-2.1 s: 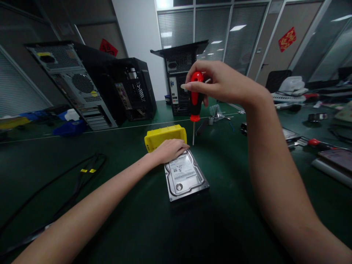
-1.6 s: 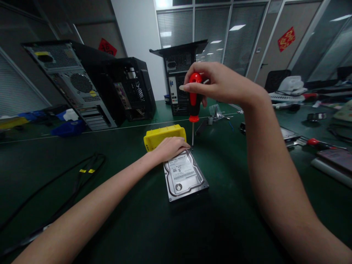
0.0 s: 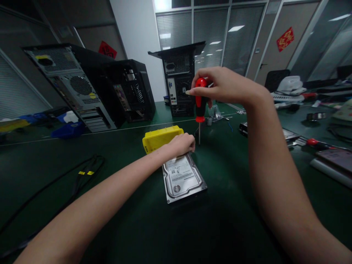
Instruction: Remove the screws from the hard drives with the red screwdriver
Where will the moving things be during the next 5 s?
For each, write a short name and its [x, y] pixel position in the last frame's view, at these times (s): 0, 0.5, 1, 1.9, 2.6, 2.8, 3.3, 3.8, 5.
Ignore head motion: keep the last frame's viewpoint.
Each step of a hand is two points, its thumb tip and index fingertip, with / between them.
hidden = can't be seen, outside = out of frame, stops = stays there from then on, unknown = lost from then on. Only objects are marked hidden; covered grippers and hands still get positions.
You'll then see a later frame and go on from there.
red and black screwdriver: [201, 106] [200, 107] [198, 109] [197, 111] [197, 111] [193, 108] [191, 111] [189, 111] [186, 113]
left hand: [191, 150]/[192, 152] [188, 145]/[190, 147] [185, 147]/[186, 149] [184, 147]/[185, 149] [184, 148]/[186, 150] [184, 149]/[186, 151] [184, 150]/[187, 149] [184, 149]/[185, 149] [184, 150]/[183, 153]
right hand: [188, 95]/[193, 92] [188, 96]/[193, 93] [184, 99]/[190, 94] [184, 100]/[188, 95] [184, 100]/[187, 94] [181, 98]/[185, 93] [179, 101]/[183, 96] [176, 102]/[180, 98] [176, 102]/[179, 98]

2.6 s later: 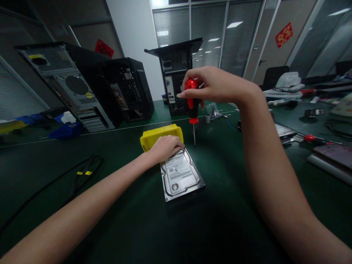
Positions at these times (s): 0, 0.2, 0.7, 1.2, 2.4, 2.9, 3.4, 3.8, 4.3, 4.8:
red and black screwdriver: [193, 109] [190, 106] [188, 109] [185, 109] [183, 111] stops
left hand: [182, 147]/[184, 149] [182, 147]/[184, 149] [182, 148]/[185, 148] [182, 147]/[183, 147] [182, 149]/[182, 152] [181, 149]/[181, 152] [178, 147]/[176, 151] [166, 153]/[168, 146] [167, 166]/[159, 147] [163, 161]/[160, 148]
right hand: [180, 98]/[183, 92] [177, 96]/[181, 91] [175, 99]/[179, 94] [172, 100]/[176, 96] [172, 100]/[176, 96] [170, 102]/[175, 97] [173, 102]/[172, 97] [170, 92]/[178, 99] [172, 91]/[174, 98] [172, 93]/[173, 98]

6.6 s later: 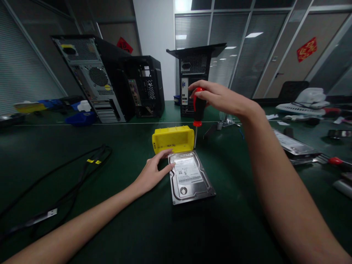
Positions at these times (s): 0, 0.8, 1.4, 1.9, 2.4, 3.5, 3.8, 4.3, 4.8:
left hand: [174, 163]/[173, 151] [173, 163]/[172, 151] [174, 163]/[173, 151] [173, 162]/[173, 151] [170, 161]/[170, 154] [162, 162]/[172, 153] stops
right hand: [194, 93]/[187, 91] [192, 98]/[193, 95] [194, 91]/[190, 96] [192, 93]/[189, 96] [194, 93]/[192, 97] [193, 100]/[191, 96] [192, 93]/[197, 99] [191, 95]/[189, 95] [191, 95]/[194, 98]

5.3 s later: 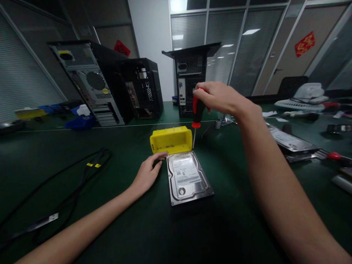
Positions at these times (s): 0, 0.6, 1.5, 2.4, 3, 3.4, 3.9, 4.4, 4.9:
red and black screwdriver: [198, 114] [197, 115] [179, 122] [177, 125] [174, 127] [170, 128] [168, 130] [167, 130] [165, 131]
left hand: [161, 162]/[167, 153] [151, 153]/[150, 146] [156, 157]/[159, 152] [157, 158]/[161, 153] [159, 161]/[163, 152] [160, 163]/[161, 151] [162, 164]/[163, 155] stops
right hand: [193, 92]/[196, 100] [185, 97]/[198, 108] [173, 115]/[180, 115] [171, 116]/[178, 116] [168, 120]/[173, 117] [165, 122]/[169, 118] [162, 124]/[167, 120] stops

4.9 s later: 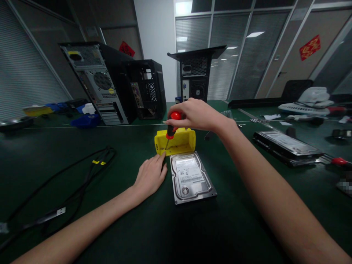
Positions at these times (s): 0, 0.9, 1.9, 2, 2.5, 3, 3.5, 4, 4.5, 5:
red and black screwdriver: [171, 131] [228, 120] [218, 120] [218, 120] [221, 117] [218, 118] [218, 118] [218, 120] [217, 120] [216, 124]
small dark screw: hidden [217, 168] [207, 166] [206, 165] [206, 164] [208, 162] [208, 162] [209, 163] [208, 163] [212, 169]
left hand: [166, 164]/[166, 154] [193, 158]/[195, 157] [206, 171]/[205, 168] [206, 172]/[205, 169] [206, 171]/[203, 167] [209, 170]/[205, 167] [209, 167]/[201, 163] [209, 167]/[200, 163] [208, 168]/[201, 163] [202, 164]/[202, 164]
right hand: [167, 124]/[172, 121] [222, 83]/[231, 102] [212, 90]/[231, 103] [211, 89]/[230, 103] [217, 81]/[235, 99] [210, 88]/[233, 100] [208, 88]/[234, 100] [206, 90]/[234, 100] [207, 90]/[231, 100] [202, 99]/[225, 109]

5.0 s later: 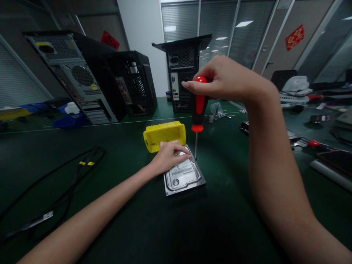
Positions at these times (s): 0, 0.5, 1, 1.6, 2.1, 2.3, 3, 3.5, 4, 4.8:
left hand: [191, 156]/[191, 156] [192, 158]/[194, 157] [192, 157]/[194, 156] [192, 157]/[194, 156] [192, 157]/[193, 157] [193, 156]/[196, 153] [201, 150]/[199, 148] [201, 150]/[199, 147] [200, 150]/[201, 148] [200, 151]/[200, 150]
right hand: [182, 90]/[207, 99] [182, 91]/[204, 99] [183, 91]/[205, 100] [183, 94]/[200, 103] [182, 96]/[200, 103] [179, 96]/[199, 103] [179, 102]/[190, 103] [191, 97]/[191, 105] [185, 109]/[194, 107] [186, 99]/[185, 100]

